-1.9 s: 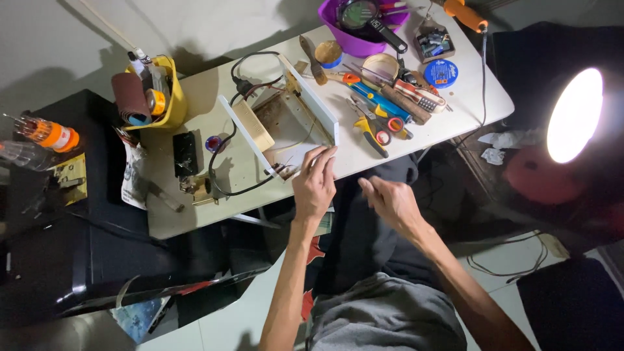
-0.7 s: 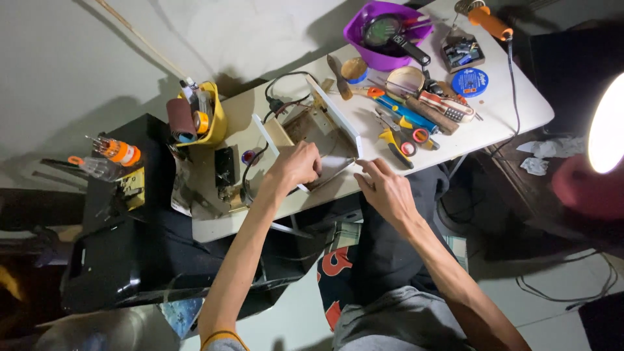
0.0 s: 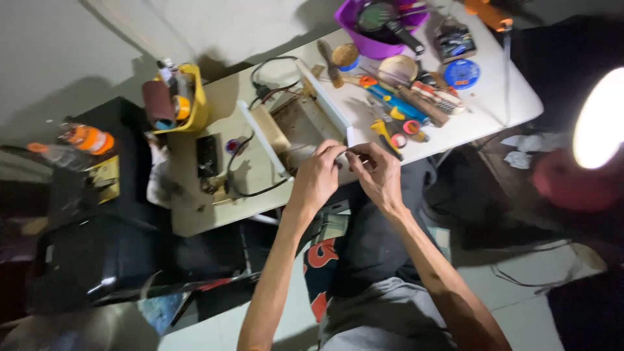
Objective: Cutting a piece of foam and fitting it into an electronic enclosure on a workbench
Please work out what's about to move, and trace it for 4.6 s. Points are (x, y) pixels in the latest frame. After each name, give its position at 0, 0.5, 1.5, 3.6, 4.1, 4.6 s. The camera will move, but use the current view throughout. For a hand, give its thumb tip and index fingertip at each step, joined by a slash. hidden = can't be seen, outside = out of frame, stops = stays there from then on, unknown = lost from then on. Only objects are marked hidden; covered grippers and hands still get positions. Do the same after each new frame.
maroon sandpaper roll: (158, 103) (158, 103) (158, 103) (158, 103) (145, 101) (133, 98)
left hand: (335, 166)/(347, 151) (351, 152)/(350, 149) (344, 144)/(342, 139) (332, 156)/(327, 145) (154, 85)/(140, 96) (143, 100)/(128, 111)
right hand: (349, 155)/(350, 150) (375, 150)/(375, 141) (404, 140)/(403, 112) unknown

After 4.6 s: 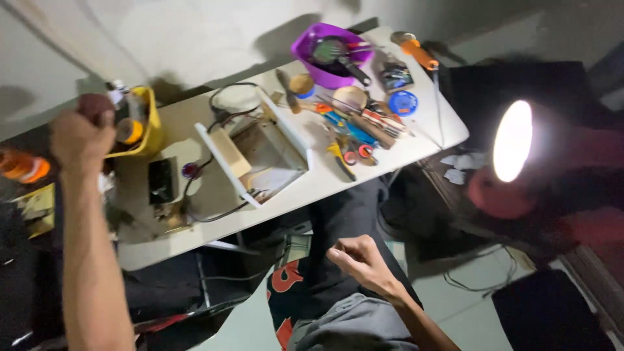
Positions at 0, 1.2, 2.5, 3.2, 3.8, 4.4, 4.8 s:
maroon sandpaper roll: (96, 109) (327, 191) (359, 160) (357, 163) (353, 164) stops
scissors with black and red handles: (354, 149) (376, 146) (369, 186) (382, 193) (368, 218) (368, 213) (369, 212)
left hand: (107, 112)/(89, 122) (330, 186)/(338, 173) (355, 186)/(349, 176) (359, 178)/(344, 176) stops
right hand: (329, 250)/(350, 265) (373, 168)/(375, 151) (366, 199)/(379, 172) (371, 200)/(388, 177) (360, 234)/(363, 233) (361, 227)/(364, 226) (360, 225)/(363, 226)

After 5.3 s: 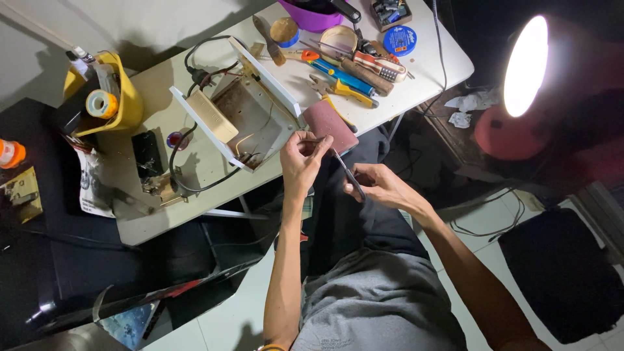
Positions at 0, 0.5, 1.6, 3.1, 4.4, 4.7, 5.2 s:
scissors with black and red handles: (350, 176) (353, 176) (362, 180) (359, 175) (364, 189) (381, 139) (364, 128)
left hand: (332, 137)/(319, 141) (333, 138)/(320, 142) (341, 142)/(339, 146) (347, 142)/(341, 144) (346, 143)/(338, 145) (348, 146)/(336, 153) (344, 151)/(329, 140)
right hand: (344, 189)/(349, 191) (346, 189)/(351, 192) (352, 195)/(351, 184) (347, 185)/(350, 181) (358, 203)/(358, 192) (363, 152)/(374, 135) (340, 136)/(357, 126)

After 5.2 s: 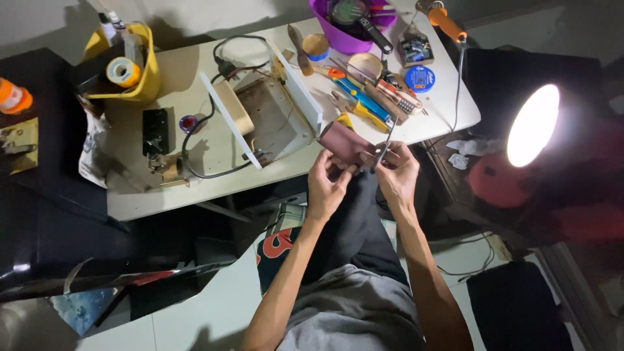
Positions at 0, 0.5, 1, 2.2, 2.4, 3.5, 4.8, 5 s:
maroon sandpaper roll: (344, 143) (348, 139) (349, 140) (43, 27) (83, 45) (97, 47) stops
scissors with black and red handles: (384, 149) (385, 148) (388, 146) (372, 160) (403, 134) (385, 111) stops
small cut piece of sandpaper: hidden (357, 168) (349, 174) hidden hidden (318, 161) (334, 166) (333, 167)
thin yellow wire: (281, 128) (281, 128) (281, 128) (281, 128) (281, 128) (281, 128) (279, 141) (277, 144)
left hand: (357, 166)/(345, 154) (352, 167)/(343, 142) (346, 173)/(339, 138) (63, 39)/(22, 8) (83, 69)/(74, 26) (321, 164)/(319, 161) (314, 136)/(314, 131) (314, 131)/(313, 127)
right hand: (359, 152)/(376, 146) (360, 146)/(378, 143) (365, 143)/(382, 139) (369, 171)/(371, 161) (395, 149)/(406, 131) (339, 153)/(335, 146) (336, 166)/(336, 161) (337, 165)/(336, 161)

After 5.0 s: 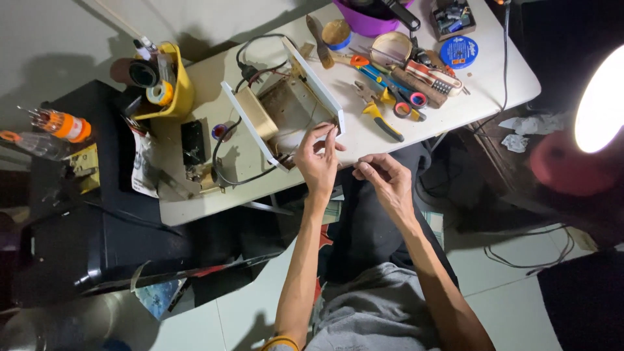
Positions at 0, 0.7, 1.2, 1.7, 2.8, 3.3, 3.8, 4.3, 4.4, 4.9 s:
small cut piece of sandpaper: (355, 165) (348, 173) (364, 146) (337, 89) (325, 94) (329, 88) (327, 94) (332, 89) (325, 93) (332, 86)
left hand: (332, 129)/(331, 125) (311, 115)/(309, 110) (325, 108)/(321, 98) (319, 107)/(321, 99) (319, 101)/(319, 99) stops
right hand: (359, 163)/(358, 158) (351, 172)/(351, 167) (361, 150)/(363, 145) (336, 93)/(339, 89) (328, 94)/(332, 91) (332, 89)/(334, 87) (330, 91)/(334, 90) (335, 91)/(336, 87) (330, 91)/(332, 87) (335, 90)/(336, 83)

